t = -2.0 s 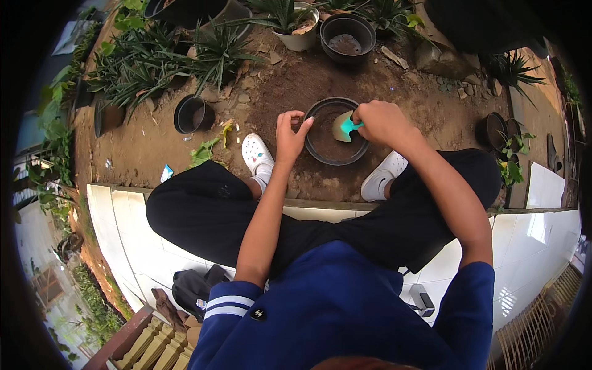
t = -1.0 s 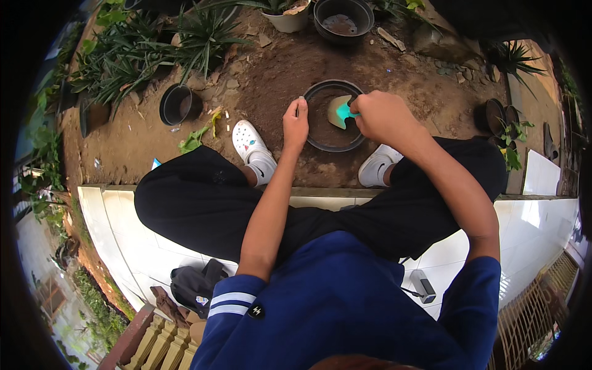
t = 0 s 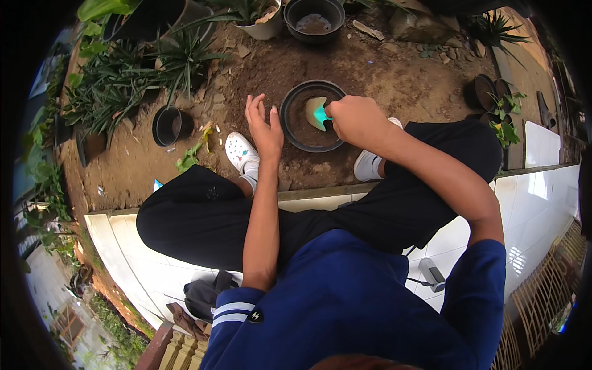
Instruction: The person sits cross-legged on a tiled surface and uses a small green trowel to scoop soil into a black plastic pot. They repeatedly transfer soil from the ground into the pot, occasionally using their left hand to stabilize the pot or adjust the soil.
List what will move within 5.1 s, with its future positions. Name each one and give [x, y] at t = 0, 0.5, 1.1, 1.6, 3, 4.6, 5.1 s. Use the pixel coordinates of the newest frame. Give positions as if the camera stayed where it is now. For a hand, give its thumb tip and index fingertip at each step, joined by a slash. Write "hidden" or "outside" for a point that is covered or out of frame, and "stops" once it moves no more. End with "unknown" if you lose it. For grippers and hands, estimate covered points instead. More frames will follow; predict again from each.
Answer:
small green trowel: [322, 114] [331, 119] [325, 113] [323, 112] [331, 117] [332, 121] [328, 115]
left hand: [273, 107]/[262, 96] [279, 104]/[285, 97] [253, 110]/[256, 101] [269, 137]/[285, 157] [242, 116]/[263, 123] [322, 161]/[282, 103] [322, 159]/[286, 101]
right hand: [341, 125]/[338, 118] [349, 123]/[346, 116] [343, 120]/[342, 114] [342, 119]/[341, 113] [348, 119]/[343, 113] [353, 121]/[348, 115] [345, 125]/[341, 116]

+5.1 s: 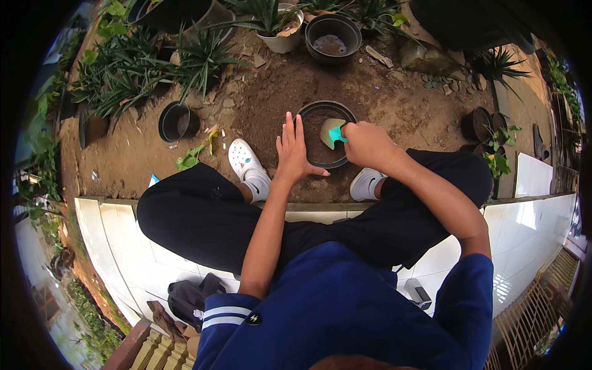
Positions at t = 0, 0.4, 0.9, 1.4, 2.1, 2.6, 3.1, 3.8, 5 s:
small green trowel: [337, 133] [336, 145] [336, 135] [334, 134] [336, 133] [332, 144] [331, 147] [324, 145] [306, 132]
right hand: [351, 144]/[348, 136] [353, 145]/[349, 137] [354, 144]/[349, 136] [353, 142]/[348, 135] [355, 143]/[355, 135] [349, 146]/[344, 137] [351, 146]/[343, 142] [341, 141]/[344, 139] [470, 188]/[473, 158]

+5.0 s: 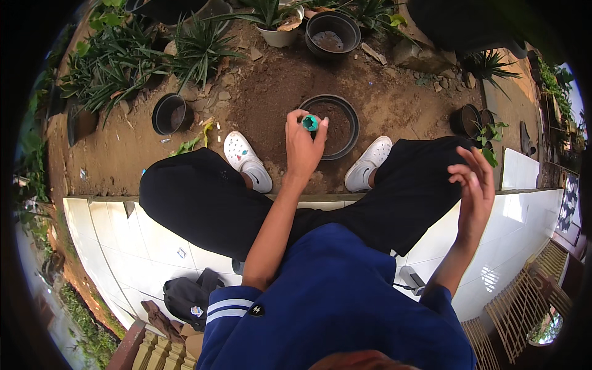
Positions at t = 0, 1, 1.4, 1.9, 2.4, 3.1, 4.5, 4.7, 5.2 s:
small green trowel: [310, 123] [338, 150] [331, 156] [332, 159] [334, 147] [332, 155] [334, 142] [333, 153] [349, 140]
left hand: [327, 126]/[321, 124] [340, 170]/[348, 161] [338, 173]/[340, 163] [337, 174]/[340, 163] [336, 157]/[340, 150] [334, 168]/[341, 159] [341, 157]/[344, 149] [335, 163]/[341, 155] [344, 143]/[348, 134]
right hand: [465, 178]/[467, 151] [402, 243]/[414, 245] unknown

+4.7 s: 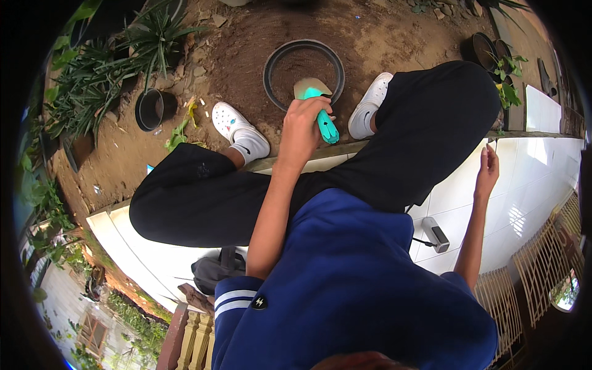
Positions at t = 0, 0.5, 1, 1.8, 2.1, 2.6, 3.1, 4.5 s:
small green trowel: [317, 105] [333, 87] [321, 71] [320, 74] [319, 75] [315, 78] [329, 69] [315, 79]
left hand: [323, 116]/[327, 106] [329, 91]/[332, 79] [337, 112]/[318, 80] [377, 312]/[411, 296] [277, 345]/[328, 313] [202, 173]/[245, 179] [284, 126]/[260, 63] [301, 119]/[265, 58]
right hand: [481, 152]/[485, 146] [331, 110]/[356, 101] [332, 81]/[336, 70] [340, 88]/[332, 74] [338, 94]/[329, 79] [335, 90]/[327, 77] [352, 74]/[340, 66] [343, 79]/[325, 73]

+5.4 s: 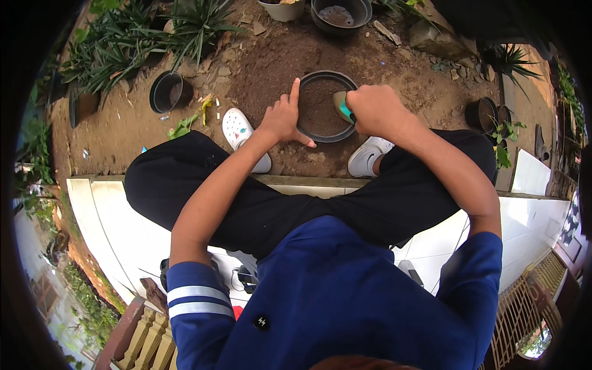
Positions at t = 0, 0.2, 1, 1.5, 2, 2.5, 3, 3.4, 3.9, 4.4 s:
small green trowel: [346, 109] [348, 98] [347, 115] [339, 108] [347, 101] [347, 107] [347, 114] [333, 102] [329, 111] [345, 110]
right hand: [365, 117]/[361, 109] [371, 113]/[363, 102] [363, 118]/[362, 112] [357, 114]/[354, 108] [361, 108]/[362, 105] [349, 118]/[353, 108] [357, 123]/[360, 114] [356, 111]/[348, 103] [355, 115]/[348, 109] [362, 118]/[361, 109]

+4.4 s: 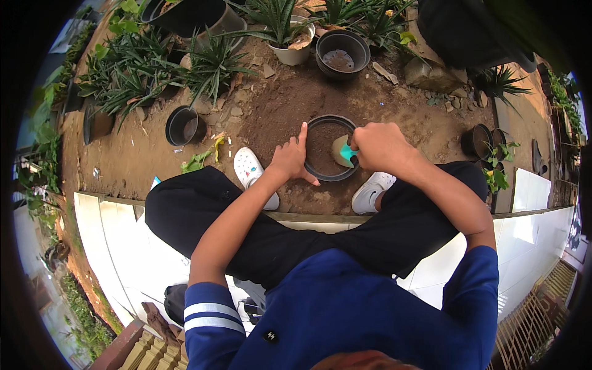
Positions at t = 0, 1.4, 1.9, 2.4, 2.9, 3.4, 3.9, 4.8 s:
small green trowel: [348, 152] [340, 148] [347, 144] [344, 143] [344, 155] [349, 149] [339, 157] [334, 158]
right hand: [363, 158]/[363, 150] [356, 150]/[357, 145] [360, 146]/[360, 143] [357, 149]/[354, 144] [362, 158]/[358, 151] [362, 157]/[359, 151] [358, 164]/[351, 154] [353, 166]/[346, 159]

